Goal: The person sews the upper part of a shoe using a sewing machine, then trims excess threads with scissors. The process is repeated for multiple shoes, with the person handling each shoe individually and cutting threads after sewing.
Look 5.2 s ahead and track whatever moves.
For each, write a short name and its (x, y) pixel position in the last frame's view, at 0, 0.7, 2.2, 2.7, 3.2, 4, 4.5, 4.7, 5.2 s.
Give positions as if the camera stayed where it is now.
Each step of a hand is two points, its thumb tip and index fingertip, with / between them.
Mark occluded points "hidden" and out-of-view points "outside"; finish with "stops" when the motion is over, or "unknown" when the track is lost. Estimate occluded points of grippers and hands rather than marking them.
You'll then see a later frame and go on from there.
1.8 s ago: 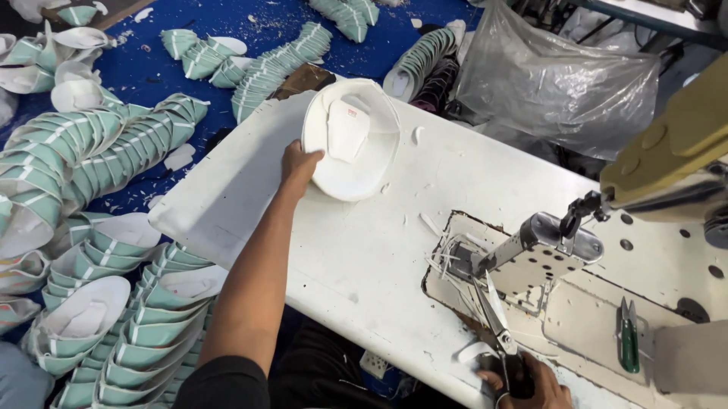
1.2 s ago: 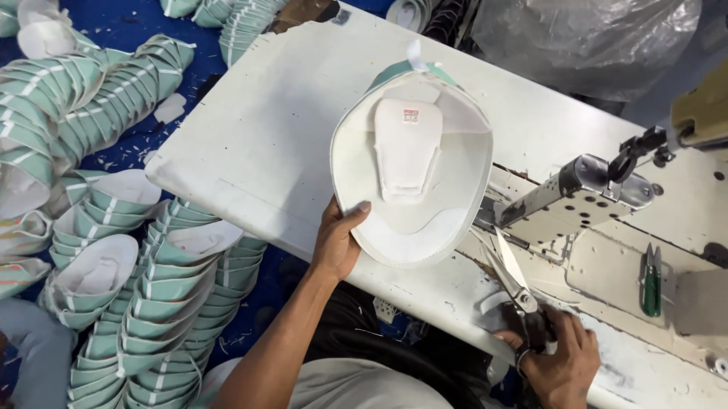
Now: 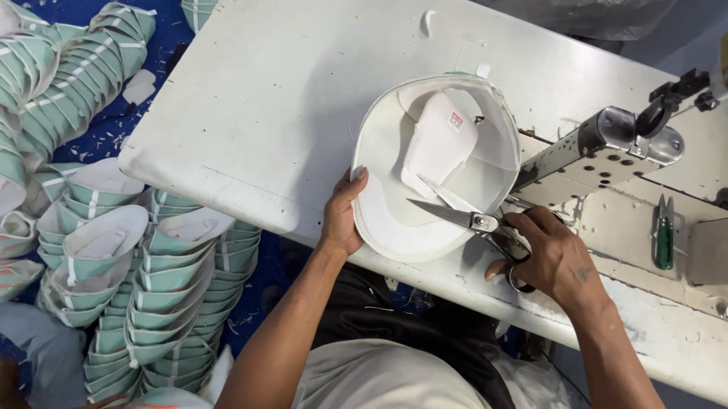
white and mint shoe upper: (436, 166) (436, 169) (439, 172) (440, 171) (434, 156) (412, 146) (400, 140) stops
large black-handled scissors: (485, 224) (486, 224) (484, 219) (483, 218) (477, 212) (458, 212) (447, 214) (445, 208) (445, 206)
left hand: (363, 173)/(374, 158) (366, 171)/(380, 159) (370, 169)/(383, 159) (370, 169)/(383, 161) (379, 178)/(380, 153) (388, 200)/(386, 165) stops
right hand: (489, 271)/(509, 217) (490, 267)/(510, 219) (487, 260)/(510, 215) (498, 249)/(505, 217) (476, 255)/(500, 214) (449, 258)/(485, 217) (435, 260)/(470, 220) (433, 256)/(469, 216) (438, 250)/(465, 214)

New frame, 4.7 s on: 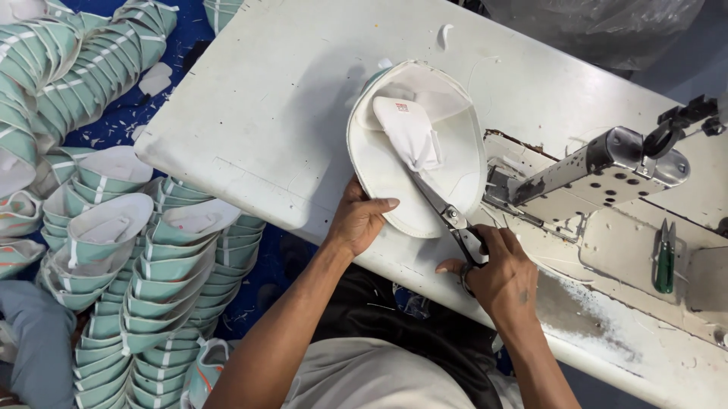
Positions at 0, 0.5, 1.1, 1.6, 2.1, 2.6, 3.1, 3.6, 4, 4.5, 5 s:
white and mint shoe upper: (415, 148) (416, 147) (414, 127) (418, 131) (420, 133) (420, 134) (412, 136) (419, 138) (434, 131) (441, 181) (441, 179)
large black-handled scissors: (454, 218) (453, 217) (471, 232) (456, 218) (450, 214) (450, 214) (469, 210) (494, 229) (524, 199) (537, 190) (534, 190)
left hand: (393, 203)/(387, 170) (394, 203)/(388, 170) (388, 204)/(382, 174) (389, 209)/(382, 169) (391, 210)/(387, 174) (392, 208)/(387, 174) (389, 205)/(382, 171) (386, 206)/(380, 169) (391, 216)/(390, 172) (401, 229)/(378, 189) (407, 232)/(441, 203)
right hand: (438, 265)/(477, 229) (444, 259)/(473, 226) (448, 279)/(499, 240) (450, 255)/(483, 223) (449, 250)/(476, 215) (444, 251)/(475, 219) (446, 252)/(485, 221) (456, 271)/(495, 241) (482, 235)/(505, 218) (493, 226)/(515, 215) (497, 230)/(510, 217)

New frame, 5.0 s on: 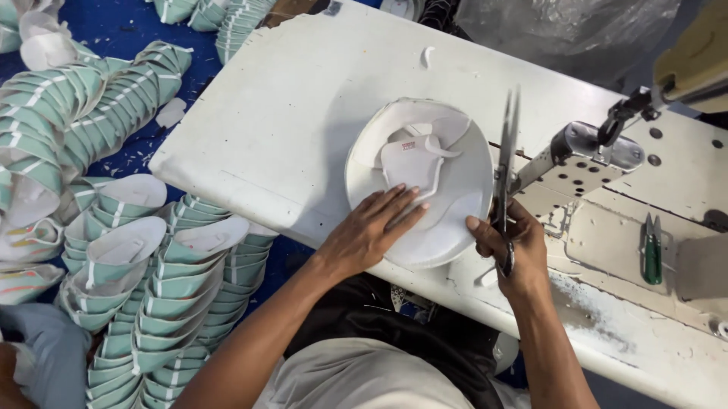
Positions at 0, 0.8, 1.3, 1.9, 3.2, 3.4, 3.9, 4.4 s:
white and mint shoe upper: (419, 182) (438, 160) (493, 197) (548, 236) (606, 160) (606, 160) (607, 148) (600, 147)
large black-handled scissors: (504, 187) (626, 254) (617, 246) (668, 226) stops
left hand: (391, 234)/(419, 204) (379, 163)/(380, 132) (435, 192)/(440, 167) (492, 224)/(493, 199) (563, 129)/(551, 116) (562, 123)/(551, 110) (574, 118)/(562, 107) (576, 115)/(560, 106)
right hand: (472, 227)/(485, 215) (600, 293)/(639, 279) (607, 290)/(644, 271) (642, 318)/(672, 254) outside outside (713, 165)/(726, 148) (708, 168)/(717, 173)

